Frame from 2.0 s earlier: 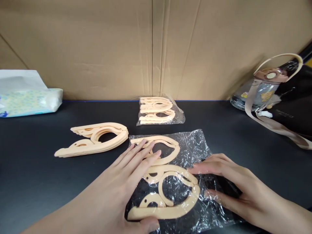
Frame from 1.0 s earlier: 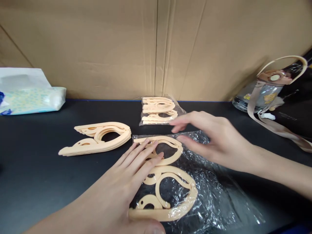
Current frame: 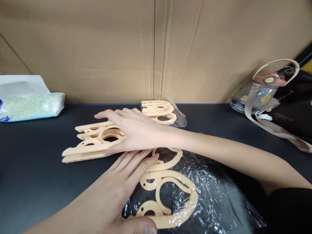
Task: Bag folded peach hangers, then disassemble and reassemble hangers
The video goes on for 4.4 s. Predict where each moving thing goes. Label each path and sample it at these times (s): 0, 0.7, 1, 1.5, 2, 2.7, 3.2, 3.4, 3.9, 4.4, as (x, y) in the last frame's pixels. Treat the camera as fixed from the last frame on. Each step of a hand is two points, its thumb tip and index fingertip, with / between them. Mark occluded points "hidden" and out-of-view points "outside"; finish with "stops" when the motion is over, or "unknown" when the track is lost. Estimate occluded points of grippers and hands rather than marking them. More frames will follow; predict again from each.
folded peach hanger: (97, 138) (234, 147) (220, 161) (191, 151) (175, 153) (164, 157) (160, 161) stops
clear plastic bag of hangers: (180, 192) (180, 192) (180, 192) (180, 183) (181, 184) (181, 183) (180, 183) (179, 184) (177, 184) (178, 186)
left hand: (148, 231)/(157, 157) (159, 215)/(160, 157) (158, 217)/(161, 157) (156, 223)/(158, 156) (153, 196)/(152, 147) (148, 175)/(148, 141) (150, 175)/(147, 143) (149, 174)/(149, 144) (148, 175)/(149, 144) (148, 173)/(149, 141)
right hand: (105, 150)/(96, 119) (235, 159)/(226, 130) (227, 179)/(212, 144) (198, 168)/(195, 136) (189, 168)/(184, 127) (187, 158)/(183, 133) (190, 156)/(184, 135) (192, 152)/(186, 133) (190, 157)/(179, 141) (187, 157)/(178, 136)

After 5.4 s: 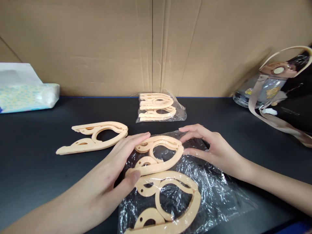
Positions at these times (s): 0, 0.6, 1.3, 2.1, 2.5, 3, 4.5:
folded peach hanger: (156, 155) (156, 155) (158, 142) stops
folded peach hanger: (96, 136) (96, 136) (96, 136) (98, 122) (230, 129) (220, 168) (186, 184)
clear plastic bag of hangers: (175, 183) (174, 183) (178, 185) (178, 185) (172, 173) (170, 175) (169, 174)
left hand: (139, 167)/(149, 136) (137, 152)/(149, 133) (149, 196)/(164, 158) (150, 215)/(165, 161) (148, 210)/(161, 153) (146, 224)/(164, 158) (143, 215)/(164, 158)
right hand: (182, 151)/(177, 131) (182, 151)/(175, 131) (154, 124)/(146, 110) (110, 135)/(97, 103) (230, 138)/(222, 108) (231, 188)/(211, 143) (218, 190)/(187, 156)

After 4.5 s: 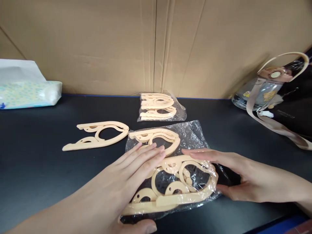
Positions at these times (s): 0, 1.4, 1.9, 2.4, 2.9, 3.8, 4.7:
folded peach hanger: (185, 181) (160, 195) stops
folded peach hanger: (98, 135) (98, 135) (98, 135) (92, 137) (184, 111) (186, 155) (162, 160)
clear plastic bag of hangers: (170, 170) (173, 174) (173, 177) (173, 177) (173, 177) (165, 171) (166, 173)
left hand: (143, 209)/(165, 155) (148, 206)/(170, 158) (148, 212)/(169, 162) (151, 222)/(167, 163) (146, 201)/(164, 156) (151, 189)/(152, 138) (152, 179)/(154, 138)
right hand: (215, 187)/(187, 154) (192, 167)/(178, 142) (151, 132)/(143, 115) (97, 146)/(90, 121) (195, 127)/(187, 84) (198, 171)/(187, 135) (192, 162)/(183, 128)

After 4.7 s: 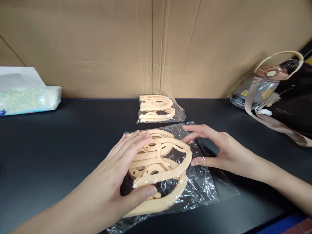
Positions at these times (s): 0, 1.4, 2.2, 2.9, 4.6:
folded peach hanger: (162, 161) (155, 159) (157, 149) (157, 149) hidden
clear plastic bag of hangers: (166, 174) (163, 173) (171, 169) (170, 171) (159, 180)
left hand: (153, 181)/(154, 140) (136, 156)/(144, 133) (178, 219)/(191, 173) (191, 219)/(199, 189) unknown
right hand: (191, 163)/(182, 129) (174, 176)/(165, 131) (201, 138)/(195, 124) (197, 134)/(203, 140) (164, 166)/(154, 137)

